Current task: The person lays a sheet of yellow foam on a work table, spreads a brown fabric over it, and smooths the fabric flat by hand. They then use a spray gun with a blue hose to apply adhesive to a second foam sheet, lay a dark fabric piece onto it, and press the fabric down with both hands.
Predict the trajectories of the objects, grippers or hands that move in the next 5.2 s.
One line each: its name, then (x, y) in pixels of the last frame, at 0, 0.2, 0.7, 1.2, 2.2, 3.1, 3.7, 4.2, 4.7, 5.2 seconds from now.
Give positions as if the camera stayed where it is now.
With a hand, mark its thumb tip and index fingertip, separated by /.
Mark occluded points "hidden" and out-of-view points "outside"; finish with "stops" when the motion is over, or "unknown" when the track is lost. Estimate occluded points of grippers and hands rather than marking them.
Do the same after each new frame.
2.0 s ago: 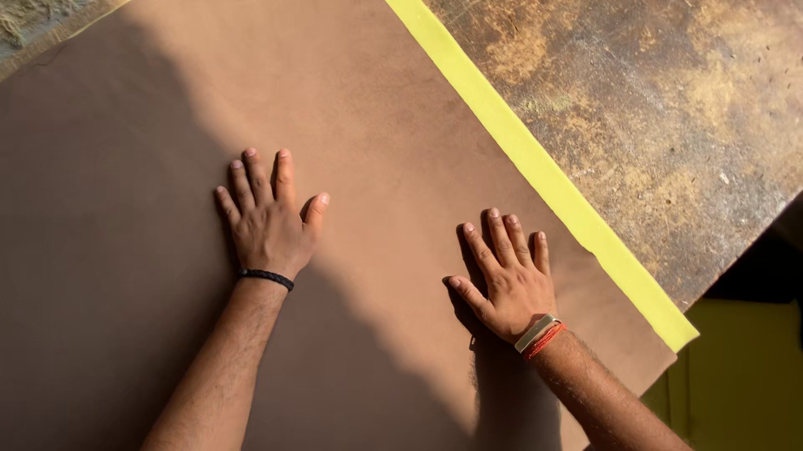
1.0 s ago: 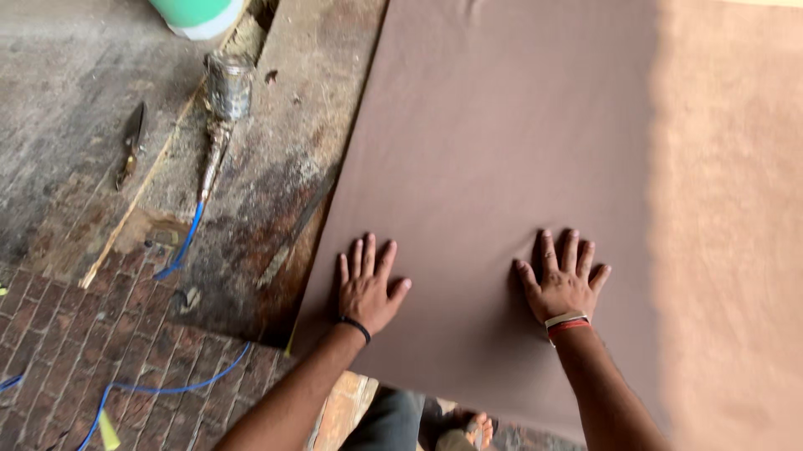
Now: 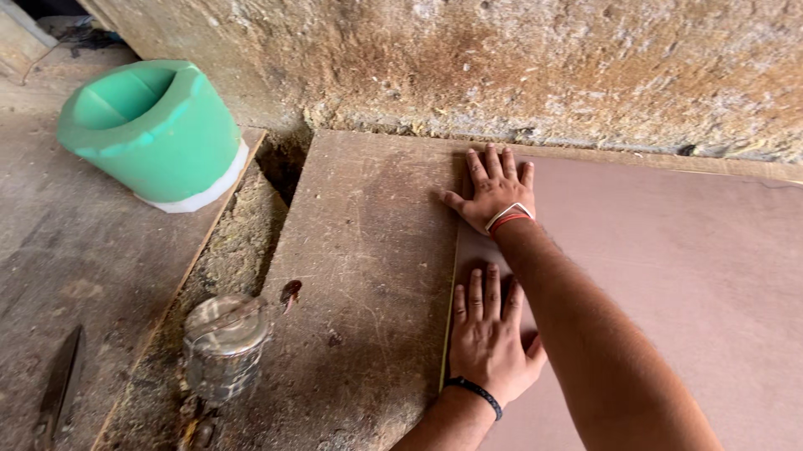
left hand: (547, 332)/(511, 270) (543, 327)/(510, 267) outside outside outside outside outside outside outside outside
right hand: (443, 194)/(473, 149) (460, 196)/(473, 160) outside/(430, 421) outside outside outside outside outside outside outside

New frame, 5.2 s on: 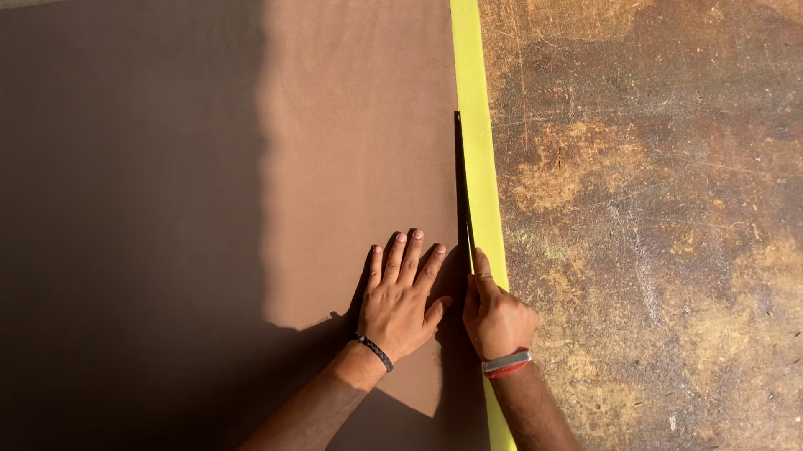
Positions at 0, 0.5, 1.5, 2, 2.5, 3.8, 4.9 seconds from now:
long flat metal blade: (464, 188) (471, 303) outside outside (615, 445) outside (247, 260)
long narrow yellow foam strip: (481, 175) (481, 175) (481, 175) (481, 175) (486, 203) outside hidden
left hand: (445, 294)/(437, 239) (450, 419)/(446, 359) outside/(432, 416) outside/(397, 402) (345, 422)/(337, 368) outside/(315, 449) (36, 401)/outside
right hand: (471, 280)/(482, 250) (484, 389)/(492, 360) outside outside outside outside (277, 355)/(326, 321)

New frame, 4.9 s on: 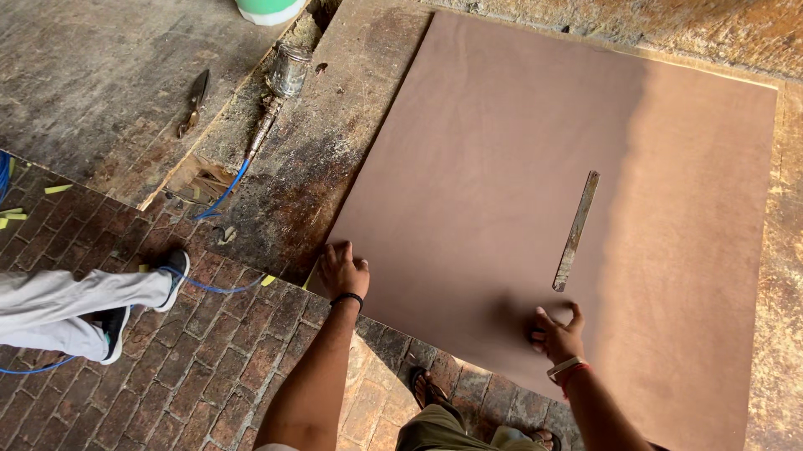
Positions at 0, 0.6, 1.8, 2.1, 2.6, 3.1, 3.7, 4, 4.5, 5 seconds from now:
brown fabric sheet with dark blue-grey backing: (565, 213) (569, 220) (602, 216) stops
metal spray gun with cup: (276, 98) (276, 98) (276, 98) (276, 98) (276, 98) (276, 98) (276, 98) (276, 98) (294, 101) (306, 112)
left hand: (366, 261)/(347, 239) (361, 256)/(355, 256) (543, 274)/(548, 253) (437, 306)/(449, 254) (288, 354)/(323, 285) (219, 327)/(268, 270) (168, 240)/(210, 215) (243, 218)/(257, 213) (294, 153)/(290, 148) (298, 163)/(293, 154)
right hand: (537, 310)/(570, 304) (529, 309)/(569, 295) (574, 283)/(559, 281) (513, 280)/(500, 276) (393, 315)/(393, 315) (333, 286)/(325, 299) (268, 203)/(276, 222) (293, 186)/(288, 188) (327, 151)/(325, 163) (326, 178)/(323, 189)

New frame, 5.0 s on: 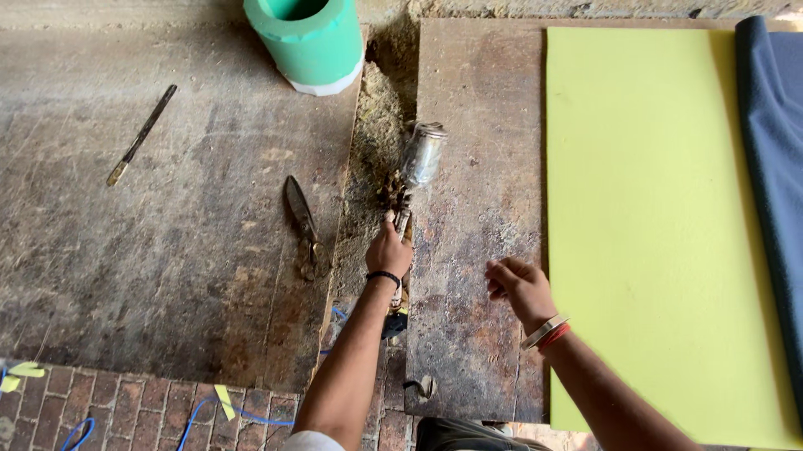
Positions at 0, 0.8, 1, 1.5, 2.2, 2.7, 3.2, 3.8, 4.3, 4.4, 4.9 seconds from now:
metal spray gun with cup: (408, 182) (424, 172) (501, 164) (714, 159) outside outside outside (732, 152) (745, 340) (776, 363) outside
blue air hose: (329, 345) (360, 347) (398, 387) (628, 359) (711, 356) (725, 284) (671, 280) (683, 394) outside outside outside
left hand: (404, 238)/(391, 228) (433, 248)/(427, 243) (493, 249)/(488, 237) (613, 360)/(588, 327) (616, 367)/(589, 374) (619, 350)/(599, 363) (587, 356)/(573, 364) (568, 417)/(549, 416) outside outside outside/(661, 443)
right hand: (491, 264)/(489, 277) (528, 269)/(524, 272) (517, 254)/(514, 222) (639, 220)/(638, 196) outside outside (732, 26)/(730, 29) (698, 199)/(691, 194) (733, 375)/(703, 327) (762, 394)/(732, 348) outside

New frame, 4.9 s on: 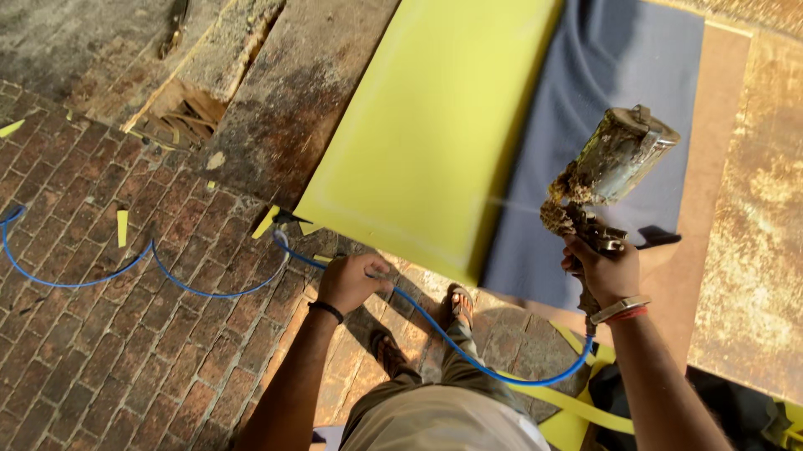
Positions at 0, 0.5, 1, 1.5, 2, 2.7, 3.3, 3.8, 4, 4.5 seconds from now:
metal spray gun with cup: (587, 194) (655, 8) (574, 77) (511, 165) (592, 93) outside (457, 167) (395, 124) (349, 80) (277, 17)
blue air hose: (445, 338) (487, 230) (462, 272) (425, 325) (461, 281) (504, 208) (373, 287) (277, 277) (255, 251) (205, 190)
left hand: (390, 286)/(384, 272) (384, 235)/(372, 227) (367, 248)/(355, 238) (357, 275)/(346, 262) (373, 250)/(360, 239) (394, 220)/(380, 213) (339, 245)/(331, 230) (261, 227)/(257, 212) (227, 225)/(223, 211) (156, 209)/(153, 203)
right hand: (570, 237)/(572, 231) (610, 70)/(621, 53) (556, 133)/(557, 115) (508, 217)/(512, 194) (562, 153)/(570, 132) (625, 63)/(631, 51) (475, 221)/(484, 202) (426, 179)/(431, 171) (391, 149)/(393, 139) (305, 80)/(310, 88)

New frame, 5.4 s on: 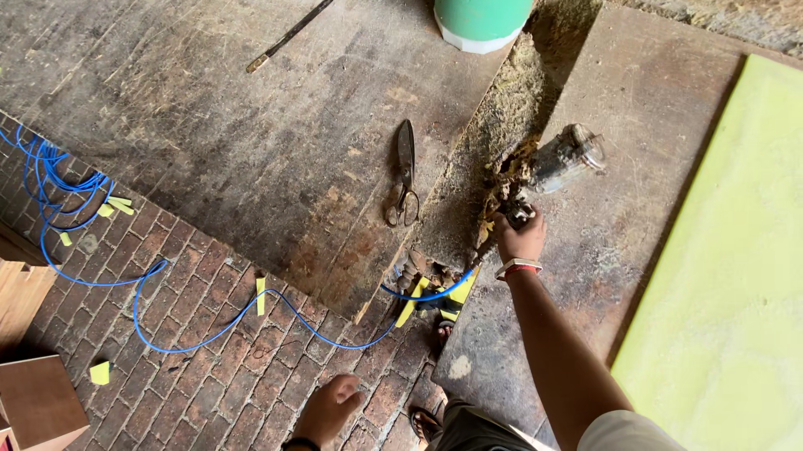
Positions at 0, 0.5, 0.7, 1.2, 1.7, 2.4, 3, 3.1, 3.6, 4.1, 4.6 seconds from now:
metal spray gun with cup: (533, 182) (531, 207) stops
left hand: (362, 392)/(356, 381) (458, 386)/(454, 365) (571, 446)/(569, 421) outside outside outside outside outside (557, 417)/(552, 423) (563, 422)/(552, 427) outside/(734, 440)
right hand: (494, 216)/(527, 208) (578, 295)/(601, 285) (700, 418)/(719, 410) outside outside outside outside outside outside (741, 236)/(722, 238) (725, 248)/(711, 260)

